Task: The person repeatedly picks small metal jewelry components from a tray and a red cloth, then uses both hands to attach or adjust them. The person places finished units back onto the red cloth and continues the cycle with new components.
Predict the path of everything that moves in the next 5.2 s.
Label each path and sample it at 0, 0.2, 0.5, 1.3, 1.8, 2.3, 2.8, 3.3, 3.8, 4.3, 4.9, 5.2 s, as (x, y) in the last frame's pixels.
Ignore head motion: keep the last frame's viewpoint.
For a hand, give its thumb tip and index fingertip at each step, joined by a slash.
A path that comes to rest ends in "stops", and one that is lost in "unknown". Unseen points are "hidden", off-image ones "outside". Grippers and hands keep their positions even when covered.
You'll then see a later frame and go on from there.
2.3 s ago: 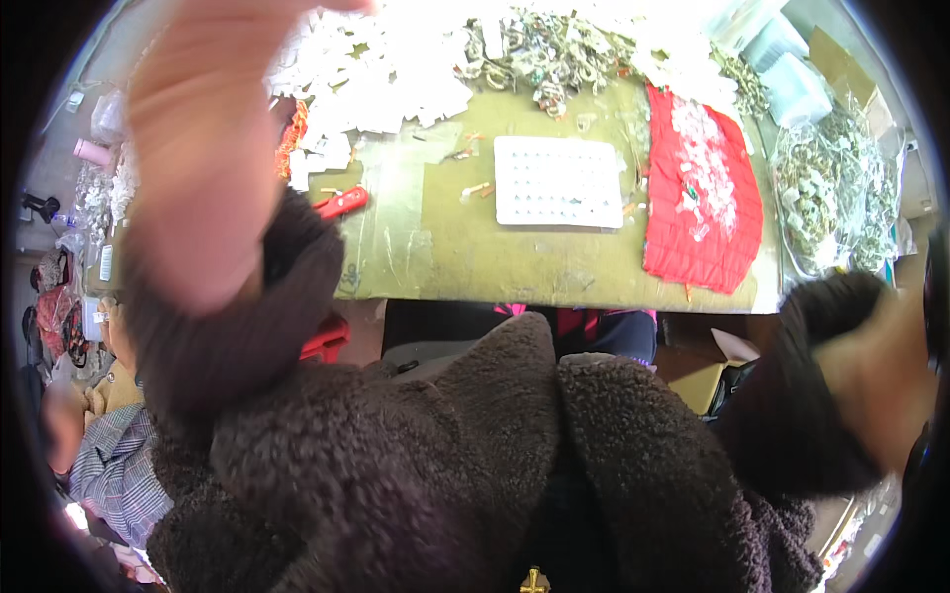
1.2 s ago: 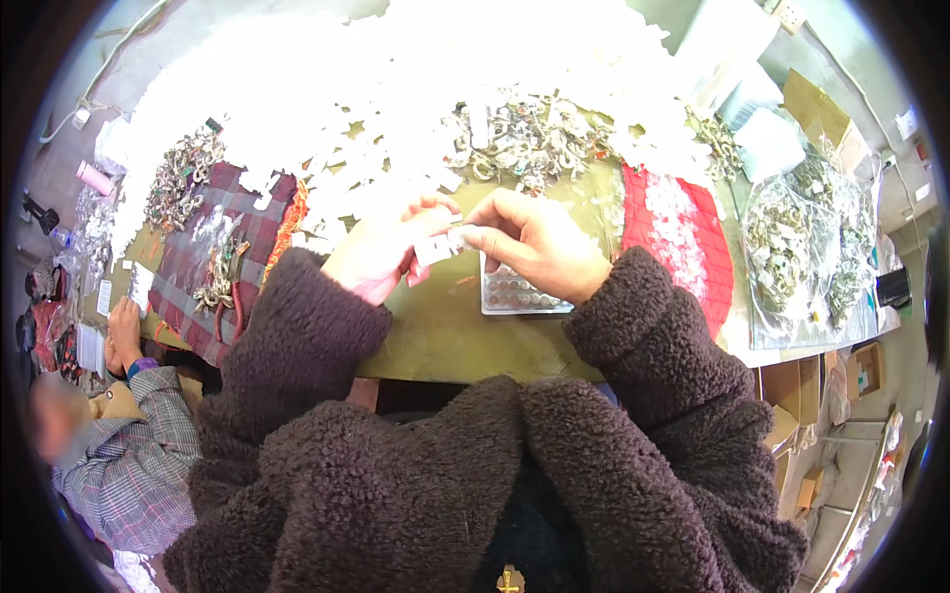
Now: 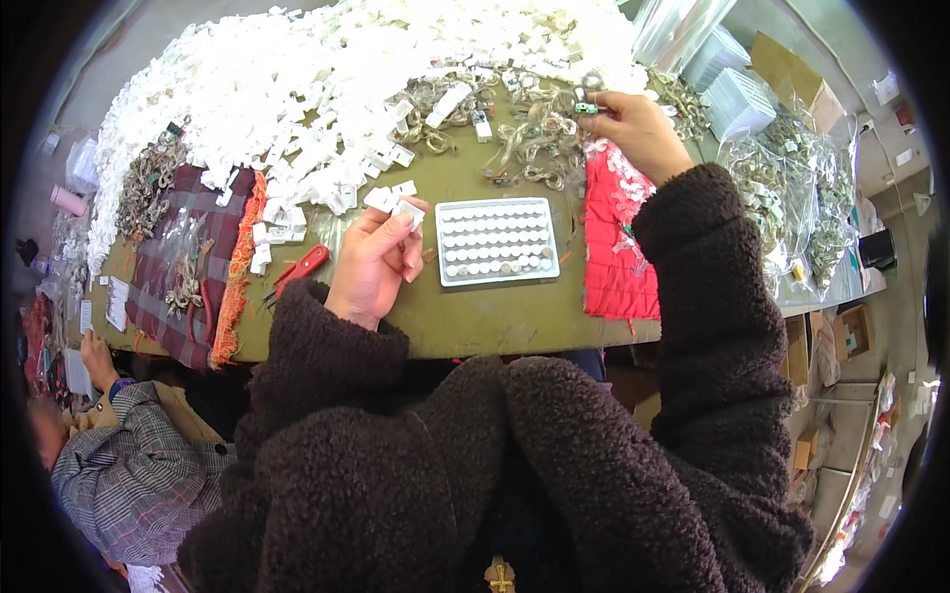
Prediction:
white plastic hinged casing: (401, 209) (402, 207) (389, 210) (393, 215) (479, 268) (477, 289) (490, 304) (485, 310) (464, 297) (486, 303) (481, 299) (482, 307)
coiled wire with small green circuit board: (585, 108) (580, 130) (583, 101) (526, 138) (511, 263) (564, 295) (522, 323) (513, 344) (528, 314) (507, 317) (498, 321) (500, 328)
left hand: (404, 211)/(422, 207) (403, 206)/(421, 206) (394, 209)/(410, 211) (409, 217)/(419, 217) (512, 279)/(518, 262) (511, 300)/(526, 291) (515, 331)/(519, 321) (512, 344)/(506, 341) (490, 308)/(506, 295) (499, 319)/(513, 298) (487, 315)/(490, 302) (496, 326)/(497, 307)
right hand: (587, 123)/(594, 105) (585, 114)/(588, 114) (574, 120)/(580, 115) (534, 137)/(526, 130) (530, 269)/(519, 253) (551, 313)/(547, 286) (526, 337)/(510, 310) (524, 354)/(520, 335) (540, 322)/(539, 310) (519, 314)/(512, 307) (512, 335)/(502, 313) (512, 343)/(506, 326)

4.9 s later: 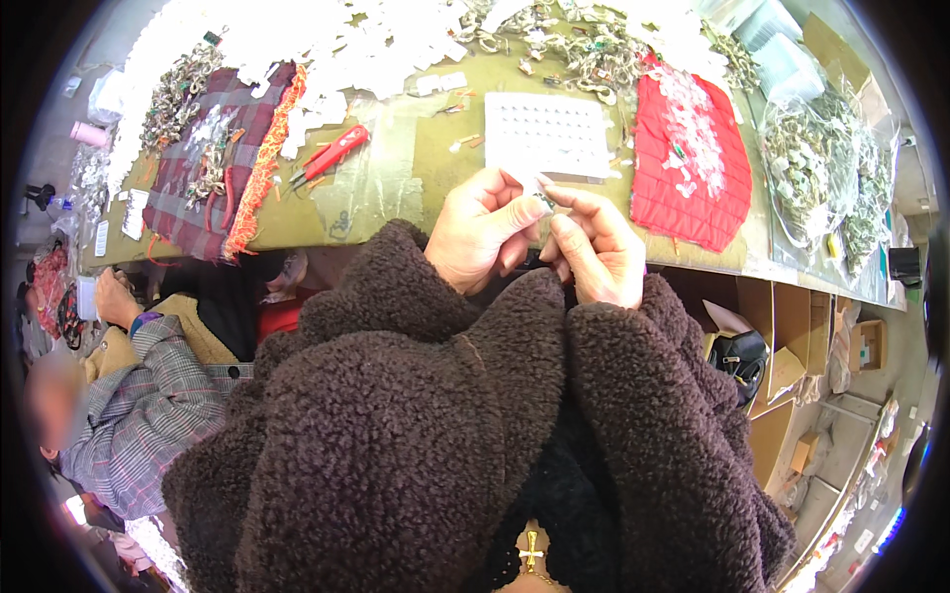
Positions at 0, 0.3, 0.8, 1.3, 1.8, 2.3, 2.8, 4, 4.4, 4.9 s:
white plastic hinged casing: (528, 184) (530, 191) (530, 183) (535, 195) (527, 186) (523, 190) (520, 194) (509, 199) (509, 185) (480, 173)
coiled wire with small green circuit board: (545, 209) (546, 217) (543, 205) (551, 216) (536, 208) (531, 207) (538, 213) (527, 221) stops
left hand: (534, 200)/(537, 190) (543, 212)/(545, 195) (530, 187)/(541, 182) (536, 206)/(544, 190) (529, 188)/(536, 184) (518, 184)/(532, 186) (530, 194)/(534, 192) (519, 197)/(523, 197) (496, 183)/(515, 183) (478, 180)/(502, 167)
right hand: (559, 224)/(549, 201) (558, 234)/(553, 214) (555, 217)/(563, 206) (555, 218)/(565, 210) (550, 210)/(546, 211) (547, 211)/(542, 215) (550, 209)/(547, 214) (539, 220)/(541, 221) (556, 222)/(552, 215) (573, 167)/(573, 157)

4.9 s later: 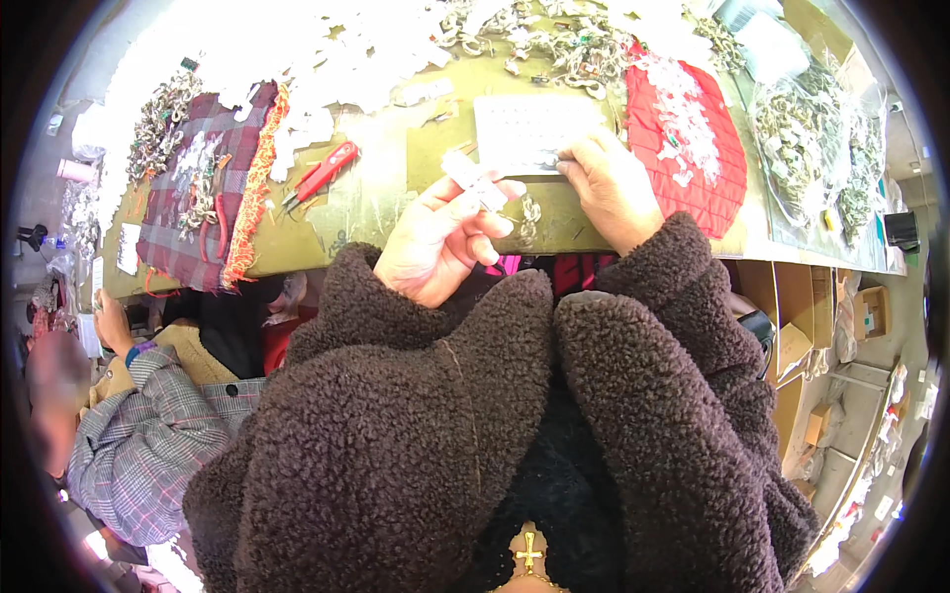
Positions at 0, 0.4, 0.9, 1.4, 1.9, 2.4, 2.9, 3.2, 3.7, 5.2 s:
white plastic hinged casing: (475, 181) (471, 174) (461, 170) (462, 171) (473, 174) (489, 190) (495, 197) (496, 193) (496, 197) (479, 190)
coiled wire with small green circuit board: (528, 221) (515, 228) (505, 224) (506, 224) (504, 231) (509, 230) (510, 224) (510, 232) (515, 234) (504, 232)
left hand: (474, 188)/(497, 173) (467, 182)/(492, 173) (463, 179)/(481, 165) (458, 175)/(481, 169) (469, 181)/(489, 178) (484, 193)/(500, 186) (489, 199)/(503, 191) (491, 198)/(502, 194) (488, 196)/(501, 194) (469, 202)/(490, 195)
right hand: (568, 167)/(567, 156) (568, 163)/(567, 152) (561, 165)/(557, 150) (546, 166)/(536, 153) (541, 173)/(534, 157) (514, 197)/(507, 177) (516, 201)/(518, 178) (517, 204)/(514, 181) (521, 204)/(511, 183) (535, 167)/(532, 155)

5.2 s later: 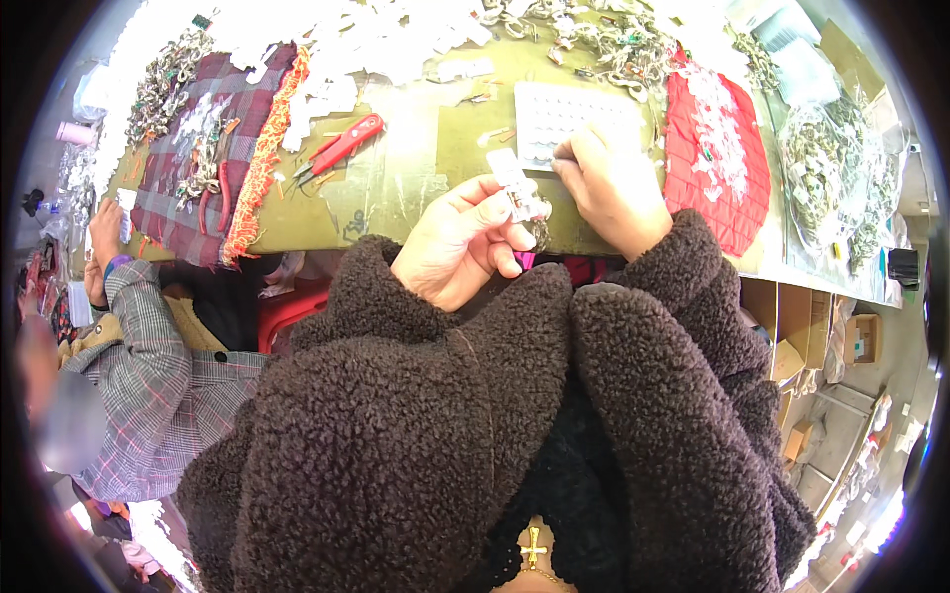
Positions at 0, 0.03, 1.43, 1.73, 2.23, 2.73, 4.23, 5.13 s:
white plastic hinged casing: (514, 181) (514, 182) (573, 241) (571, 218) (582, 220) (606, 219) (648, 236) (637, 260)
coiled wire with small green circuit board: (536, 228) (536, 229) (569, 263) (575, 242) (582, 246) hidden hidden hidden
left hand: (503, 193)/(523, 187) (504, 194)/(524, 187) (555, 230)/(566, 229) (564, 215)/(574, 203) (570, 226)/(577, 206) (608, 216)/(613, 208) (643, 229)/(651, 230) (636, 249)/(640, 251)
right hand: (568, 162)/(567, 150) (567, 164)/(567, 151) (592, 253)/(589, 231) (591, 250)/(585, 222) (597, 254)/(599, 226) (731, 196)/(736, 191) (691, 221)/(683, 217) (650, 270)/(664, 261)

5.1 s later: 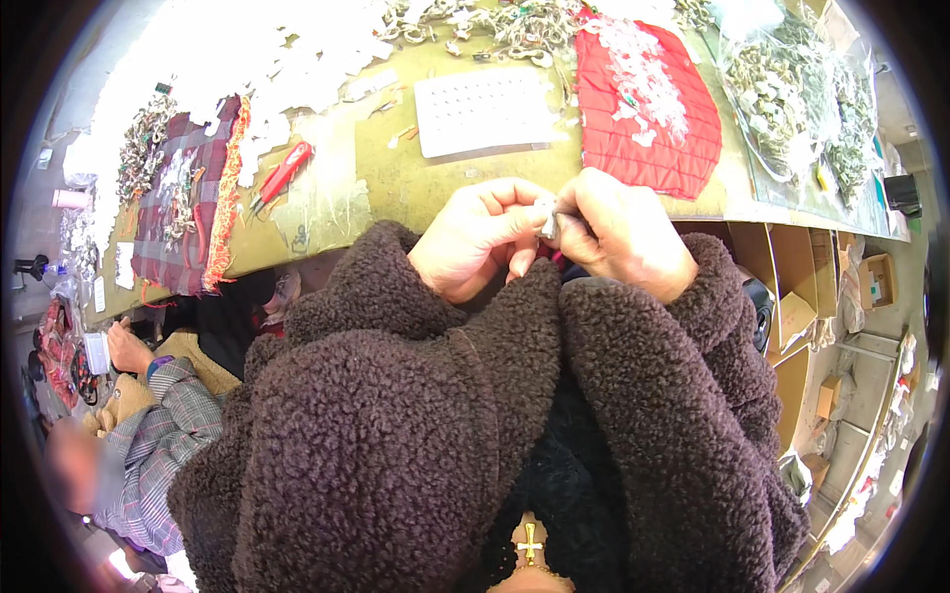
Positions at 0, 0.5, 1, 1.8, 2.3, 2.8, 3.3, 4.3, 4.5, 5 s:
white plastic hinged casing: (546, 218) (646, 145) hidden hidden hidden hidden hidden hidden hidden hidden
white plastic hinged casing: hidden hidden hidden (423, 116) (452, 138) (467, 155) (464, 162) (487, 170) (483, 170) (478, 174)
coiled wire with small green circuit board: hidden hidden hidden (584, 48) (517, 173) (525, 173) (516, 182) (509, 190) (499, 188) (491, 194)
left hand: (540, 206)/(553, 208) (516, 173)/(521, 160) (368, 78)/(366, 77) (418, 120)/(439, 122) (485, 139)/(497, 146) (497, 158)/(506, 172) (497, 165)/(496, 189) (504, 192)/(508, 166) (492, 188)/(494, 171) (492, 193)/(496, 172)
right hand: (562, 225)/(575, 212) (656, 168)/(657, 127) (703, 80)/(705, 60) (595, 50)/(588, 48) (558, 187)/(528, 161) (536, 176)/(523, 153) (527, 196)/(524, 170) (520, 187)/(509, 173) (511, 200)/(496, 174) (511, 213)/(493, 186)

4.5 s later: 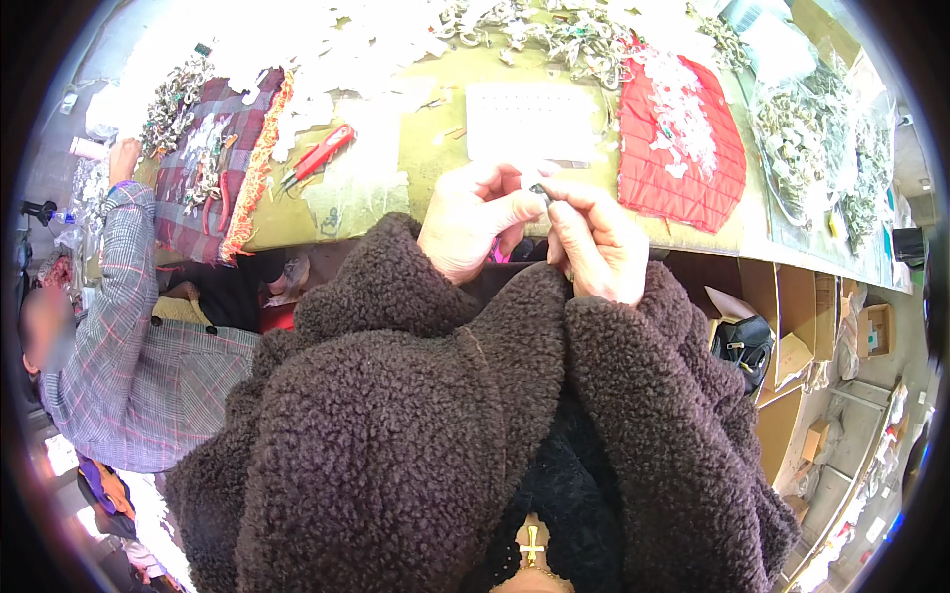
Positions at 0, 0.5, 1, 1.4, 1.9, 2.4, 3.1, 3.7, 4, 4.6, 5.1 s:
white plastic hinged casing: (530, 179) (527, 182) (523, 180) (526, 196) (522, 194) (520, 198) (524, 206) (526, 199) (527, 189) (484, 175) (497, 178)
coiled wire with small green circuit board: (543, 199) (537, 203) (536, 201) (535, 213) (540, 207) (535, 214) (541, 225) (537, 224) (540, 240) (518, 246) (517, 241)
left hand: (537, 197)/(539, 181) (539, 202)/(544, 183) (529, 183)/(537, 178) (527, 188)/(532, 183) (533, 205)/(534, 189) (527, 200)/(531, 192) (525, 203)/(530, 202) (522, 189)/(534, 196) (530, 210)/(557, 187) (474, 184)/(501, 175) (486, 180)/(510, 175)
right hand: (555, 212)/(543, 184) (554, 224)/(540, 196) (545, 211)/(548, 201) (547, 219)/(547, 217) (551, 216)/(556, 214) (545, 235)/(544, 237) (552, 232)/(549, 228) (552, 218)/(547, 210) (548, 220)/(560, 169) (606, 136)/(600, 121) (588, 138)/(586, 126)

